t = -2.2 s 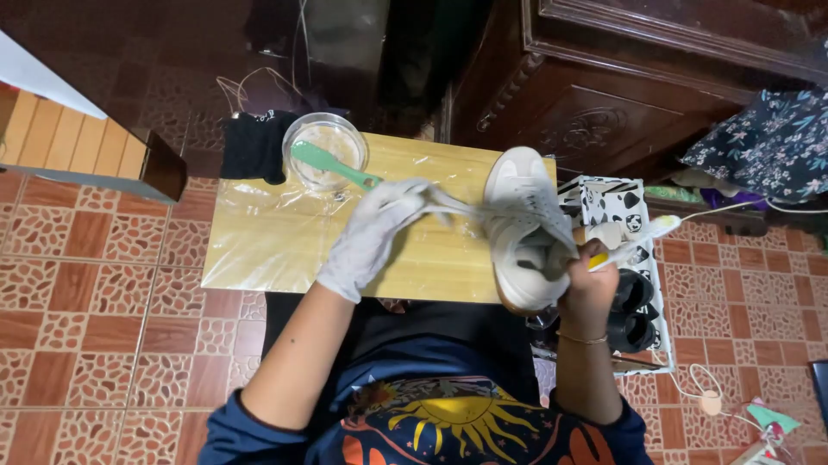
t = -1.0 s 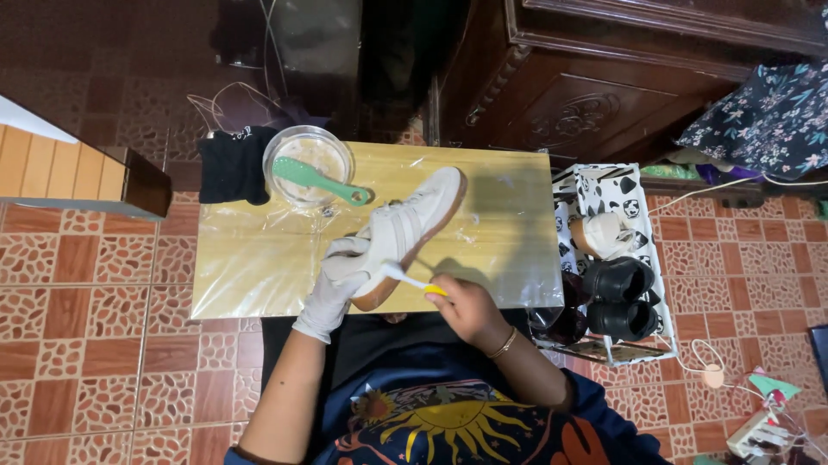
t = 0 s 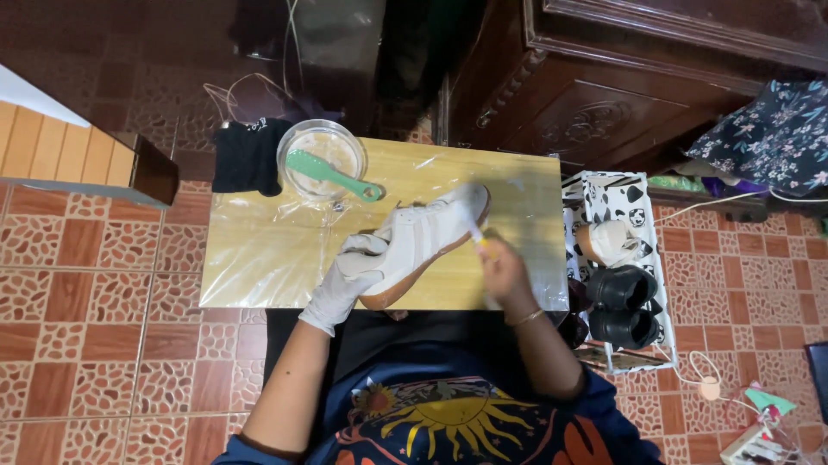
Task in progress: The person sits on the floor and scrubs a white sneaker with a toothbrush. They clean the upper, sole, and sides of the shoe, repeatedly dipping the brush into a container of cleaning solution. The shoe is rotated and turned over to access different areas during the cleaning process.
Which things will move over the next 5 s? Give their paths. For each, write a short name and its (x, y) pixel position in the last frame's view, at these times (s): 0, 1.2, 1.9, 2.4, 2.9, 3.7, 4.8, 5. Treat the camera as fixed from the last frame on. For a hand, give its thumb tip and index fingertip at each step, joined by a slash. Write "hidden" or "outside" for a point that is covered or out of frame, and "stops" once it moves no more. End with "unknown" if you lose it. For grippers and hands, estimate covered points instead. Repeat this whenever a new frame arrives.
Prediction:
white sneaker with brown sole: (422, 243) (415, 238) (404, 238) (399, 236) (407, 233) (416, 245) (408, 239) (408, 236)
white and yellow toothbrush: (476, 234) (423, 285) (411, 176) (342, 145) (382, 158) (481, 242) (479, 244) (446, 264)
left hand: (386, 277)/(377, 246) (374, 264)/(362, 237) (379, 266)/(364, 238) (380, 259)/(370, 236) (380, 264)/(370, 239) (380, 279)/(366, 243) (364, 264)/(352, 239) (365, 261)/(352, 234)
right hand: (477, 255)/(475, 251) (433, 290)/(435, 281) (427, 191)/(427, 171) (362, 158)/(343, 146) (402, 179)/(385, 149) (489, 276)/(481, 256) (479, 272)/(477, 257) (460, 293)/(455, 277)

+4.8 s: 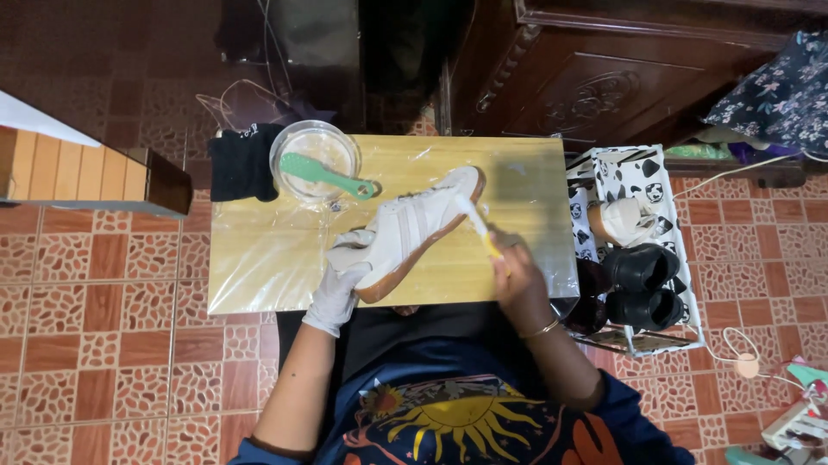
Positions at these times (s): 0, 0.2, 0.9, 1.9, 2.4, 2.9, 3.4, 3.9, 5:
white and yellow toothbrush: (485, 234) (453, 255) (444, 241) (466, 233) (502, 205) (484, 216) (476, 234) (454, 242) (478, 202)
left hand: (369, 258)/(357, 233) (370, 255)/(356, 229) (376, 256)/(362, 230) (345, 243)/(351, 229) (343, 242)/(345, 229) (370, 251)/(354, 218) (405, 268)/(384, 216) (390, 276)/(419, 247) (406, 266)/(426, 259)
right hand: (486, 261)/(483, 247) (468, 284)/(462, 268) (455, 266)/(444, 245) (476, 263)/(471, 248) (501, 230)/(501, 210) (491, 237)/(490, 212) (486, 251)/(480, 230) (470, 260)/(459, 238) (480, 226)/(475, 201)

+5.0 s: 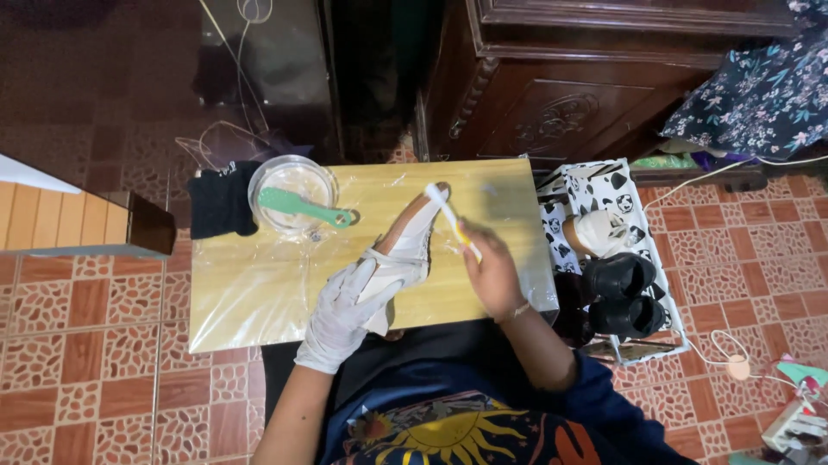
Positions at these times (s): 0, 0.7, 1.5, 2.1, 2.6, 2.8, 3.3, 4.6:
white and yellow toothbrush: (458, 226) (446, 234) (462, 237) (467, 207) (458, 181) (419, 212) (433, 206) (413, 286)
left hand: (390, 291)/(409, 283) (391, 291)/(408, 282) (379, 294)/(402, 280) (379, 293)/(404, 277) (377, 290)/(404, 278) (377, 289)/(404, 278) (383, 287)/(404, 280) (386, 301)/(367, 256)
right hand: (461, 249)/(455, 225) (459, 257)/(453, 234) (464, 254)/(460, 236) (475, 214)/(472, 206) (445, 181)/(464, 186) (416, 209)/(431, 202) (426, 200)/(442, 201) (401, 283)/(425, 271)

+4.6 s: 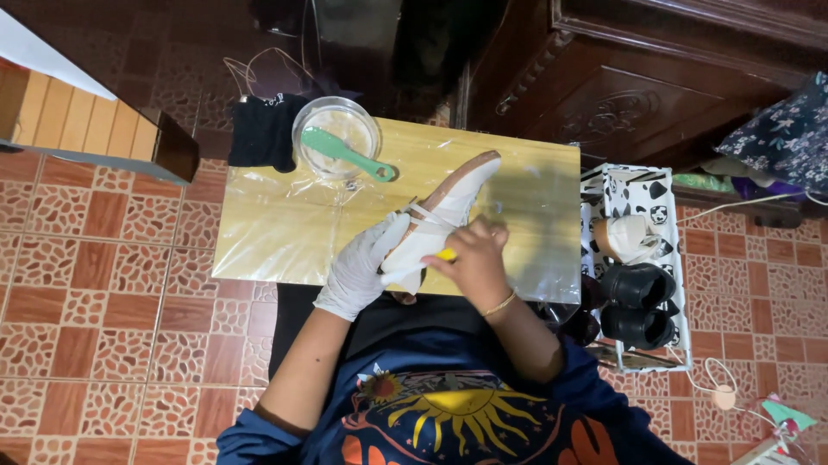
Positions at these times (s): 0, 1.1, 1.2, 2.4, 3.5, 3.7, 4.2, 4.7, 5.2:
white and yellow toothbrush: (437, 258) (491, 218) (516, 194) (480, 233) (514, 198) (482, 216) (501, 203) (508, 206) (477, 242)
left hand: (407, 268)/(397, 220) (406, 260)/(396, 214) (408, 267)/(395, 218) (422, 282)/(423, 224) (430, 266)/(442, 226) (424, 258)/(438, 224) (423, 269)/(425, 221) (411, 277)/(399, 214) (398, 266)/(378, 197)
right hand: (426, 254)/(451, 245) (479, 215)/(500, 214) (509, 191)/(524, 194) (475, 236)/(486, 230) (515, 205)/(516, 204) (489, 223)/(492, 218) (506, 212)/(509, 209) (516, 212)/(517, 212) (478, 249)/(482, 241)

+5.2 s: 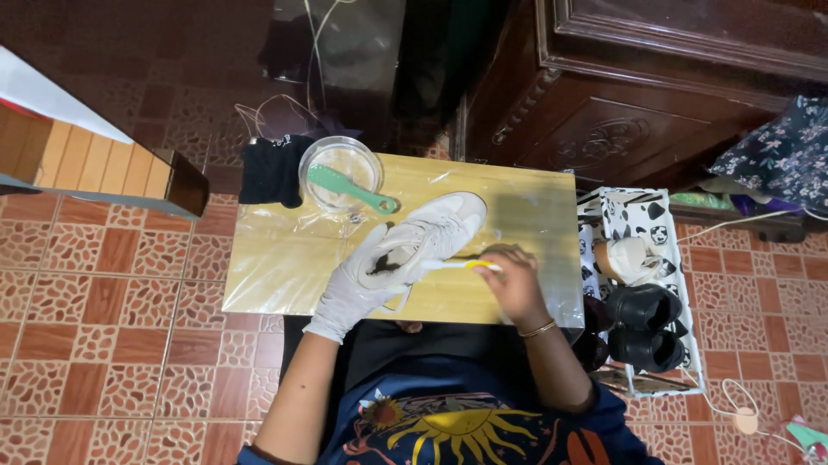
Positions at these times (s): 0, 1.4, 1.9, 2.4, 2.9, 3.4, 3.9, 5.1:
white sneaker with brown sole: (422, 242) (444, 252) (433, 253) (426, 289) (415, 283) (446, 285) (443, 283) (435, 284)
white and yellow toothbrush: (470, 264) (551, 271) (518, 251) (434, 167) (379, 150) (506, 288) (510, 277) (493, 290)
left hand: (393, 290)/(372, 223) (454, 298)/(431, 207) (441, 292)/(420, 214) (437, 316)/(418, 254) (423, 298)/(411, 227) (456, 313)/(439, 238) (447, 320)/(439, 238) (452, 331)/(430, 240)
right hand: (471, 270)/(475, 262) (548, 275)/(557, 257) (508, 260)/(530, 250) (457, 184)/(461, 168) (404, 161)/(396, 150) (498, 274)/(534, 263) (503, 261)/(539, 263) (483, 269)/(524, 273)

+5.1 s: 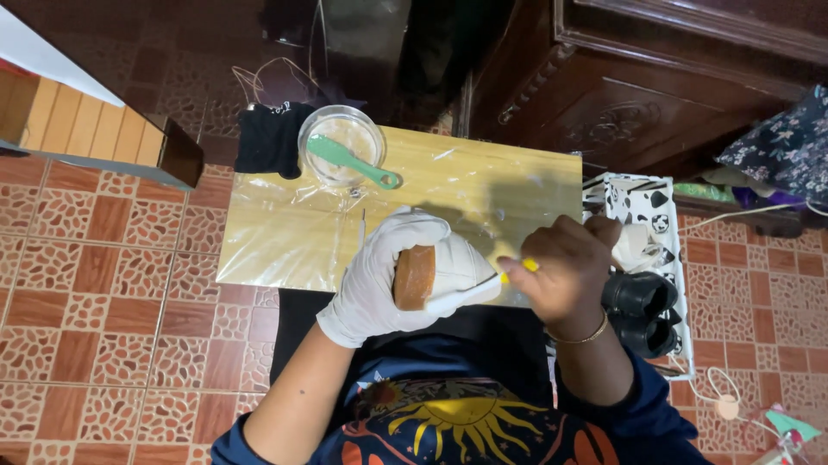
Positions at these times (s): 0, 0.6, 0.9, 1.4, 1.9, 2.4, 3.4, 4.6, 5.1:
white sneaker with brown sole: (442, 271) (440, 274) (436, 277) (448, 273) (456, 288) (457, 289) (440, 284) (440, 267) (444, 259)
white and yellow toothbrush: (502, 279) (512, 278) (524, 277) (529, 263) (498, 284) (511, 253) (459, 288) (473, 254) (517, 215)
left hand: (458, 320)/(439, 226) (458, 320)/(440, 231) (453, 325)/(436, 230) (458, 307)/(449, 235) (458, 307)/(455, 251) (461, 313)/(461, 251) (436, 314)/(424, 248) (394, 325)/(427, 297) (398, 310)/(433, 294)
right hand: (494, 258)/(533, 263) (505, 261)/(541, 260) (514, 260)/(548, 265) (519, 245)/(552, 252) (489, 261)/(529, 264) (496, 248)/(535, 250) (462, 259)/(477, 280) (480, 234)/(490, 246) (521, 205)/(521, 233)

